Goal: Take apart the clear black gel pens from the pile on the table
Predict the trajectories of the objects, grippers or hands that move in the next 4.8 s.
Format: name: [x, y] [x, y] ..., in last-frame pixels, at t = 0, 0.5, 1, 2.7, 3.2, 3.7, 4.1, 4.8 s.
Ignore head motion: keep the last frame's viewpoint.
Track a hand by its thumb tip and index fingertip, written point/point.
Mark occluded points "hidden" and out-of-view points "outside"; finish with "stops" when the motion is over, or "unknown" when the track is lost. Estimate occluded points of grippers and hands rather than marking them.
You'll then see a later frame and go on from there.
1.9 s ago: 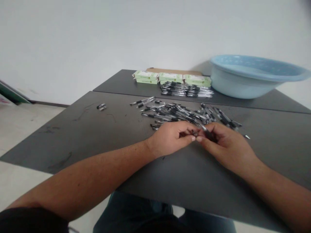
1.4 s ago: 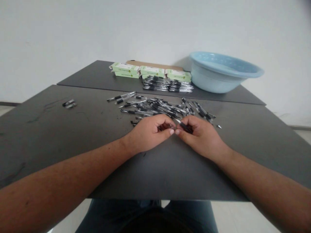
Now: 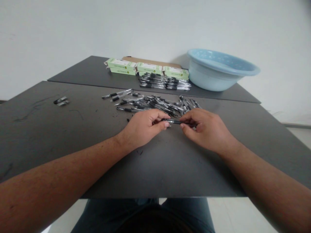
clear black gel pen: [176, 122] [176, 124] [176, 123] [175, 118] [169, 78] hidden hidden hidden
left hand: [168, 124]/[169, 119] [169, 125]/[170, 122] [166, 123]/[167, 118] [165, 123]/[166, 111] [162, 121]/[165, 109] [165, 126]/[168, 124] [143, 101]/[145, 103] [45, 97]/[46, 92]
right hand: [184, 126]/[180, 122] [182, 126]/[179, 125] [182, 126]/[178, 123] [183, 121]/[179, 122] [174, 77]/[172, 79] unknown

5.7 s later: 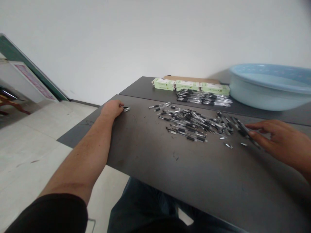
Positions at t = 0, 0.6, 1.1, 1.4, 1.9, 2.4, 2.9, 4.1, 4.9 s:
black pen cap clip: [125, 107] [126, 95] [202, 114] [209, 126] [211, 134] [211, 136] [211, 137] [210, 135] [207, 133]
clear pen cap: hidden hidden hidden hidden hidden hidden [226, 128] [214, 139] [204, 132]
left hand: [122, 110]/[123, 107] [125, 96]/[125, 97] [201, 115]/[200, 113] [206, 123]/[205, 122] [205, 133]/[205, 132] [206, 134]/[206, 135] [206, 136]/[207, 136] [207, 136]/[211, 137] [204, 133]/[205, 130]
right hand: [250, 135]/[246, 128] [249, 133]/[245, 127] [260, 114]/[254, 108] [254, 117]/[249, 113] [266, 128]/[259, 125] [242, 127]/[235, 122] [227, 131]/[225, 127] [217, 146]/[213, 143] [222, 136]/[219, 137]

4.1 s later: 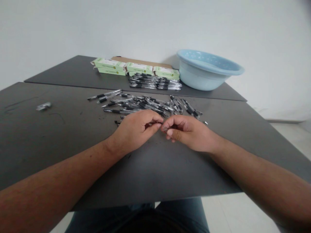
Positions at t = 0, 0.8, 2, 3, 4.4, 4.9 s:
clear pen cap: [164, 127] [154, 121] [162, 122] [162, 124] stops
left hand: [158, 125]/[162, 125] [154, 122]/[154, 118] [163, 127]/[164, 121] [163, 127]/[164, 126] [162, 128]/[167, 122] [163, 127]/[164, 122]
right hand: [167, 133]/[164, 131] [170, 121]/[169, 123] [168, 123]/[169, 126] [166, 128]/[169, 127] [164, 132]/[169, 129] [163, 132]/[169, 125]

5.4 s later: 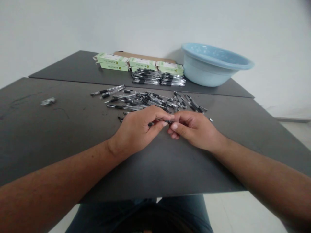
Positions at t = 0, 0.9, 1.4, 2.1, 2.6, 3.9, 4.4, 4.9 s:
black pen cap clip: [169, 122] [171, 121] [172, 125] [172, 127] [172, 127] [171, 131] [169, 130] [161, 117]
clear pen cap: [168, 122] [170, 122] [171, 126] [170, 128] [171, 128] [169, 132] [168, 131] [160, 117]
left hand: [162, 122]/[170, 119] [164, 125]/[172, 120] [166, 128]/[174, 124] [168, 128]/[174, 126] [167, 127]/[172, 126] [166, 133]/[172, 129] [165, 132]/[167, 131] [158, 119]/[158, 117]
right hand: [170, 127]/[172, 130] [174, 125]/[174, 119] [175, 128]/[180, 129] [177, 131]/[180, 132] [177, 132]/[179, 133] [176, 134]/[178, 137] [170, 136]/[175, 138] [187, 109]/[184, 111]

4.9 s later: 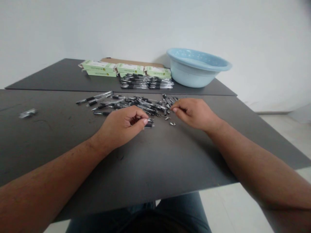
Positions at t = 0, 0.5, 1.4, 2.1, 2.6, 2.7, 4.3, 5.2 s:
black pen cap clip: [149, 120] [156, 138] [152, 137] stops
clear pen cap: [148, 121] [156, 139] stops
clear pen barrel with black grip: hidden hidden [138, 128] [136, 129] [137, 130] [138, 130] [145, 107] [167, 117]
black ink refill: hidden hidden hidden hidden hidden hidden [141, 108] [151, 110]
left hand: [146, 122]/[146, 121] [153, 139]/[153, 139] [134, 126]/[139, 125] [135, 130]/[136, 129] [134, 131]/[134, 131] [135, 131]/[135, 131] [147, 112]/[149, 111] [143, 109]/[142, 103]
right hand: [174, 111]/[172, 112] [180, 106]/[178, 107] [183, 105]/[181, 105] [180, 107]/[178, 108] [177, 110]/[174, 110] [176, 112]/[173, 111] [158, 125]/[160, 128] [168, 116]/[167, 118]

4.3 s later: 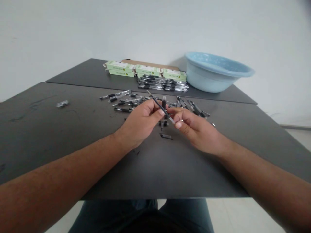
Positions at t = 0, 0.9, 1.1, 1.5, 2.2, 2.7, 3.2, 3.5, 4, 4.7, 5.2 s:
clear pen barrel with black grip: [164, 107] [182, 119] [182, 119] [181, 118] [182, 114] [182, 114] [178, 116] [177, 117] [179, 118] stops
black ink refill: [161, 107] [168, 110] [169, 110] [167, 109] [149, 96] [151, 97] [166, 114] hidden hidden hidden hidden
left hand: [166, 111]/[167, 110] [162, 108]/[161, 102] [161, 105]/[160, 104] [158, 100]/[157, 104] [139, 89]/[141, 92] [142, 90]/[142, 94] [165, 116]/[167, 114] [164, 117]/[163, 115] [163, 116]/[160, 118] stops
right hand: [176, 125]/[176, 127] [184, 118]/[182, 119] [184, 118]/[182, 119] [183, 118]/[182, 120] [187, 114]/[181, 112] [186, 115]/[180, 113] [183, 119]/[176, 116] [183, 119]/[175, 117] [183, 123]/[181, 118] [184, 119]/[182, 121] [183, 121]/[181, 116]

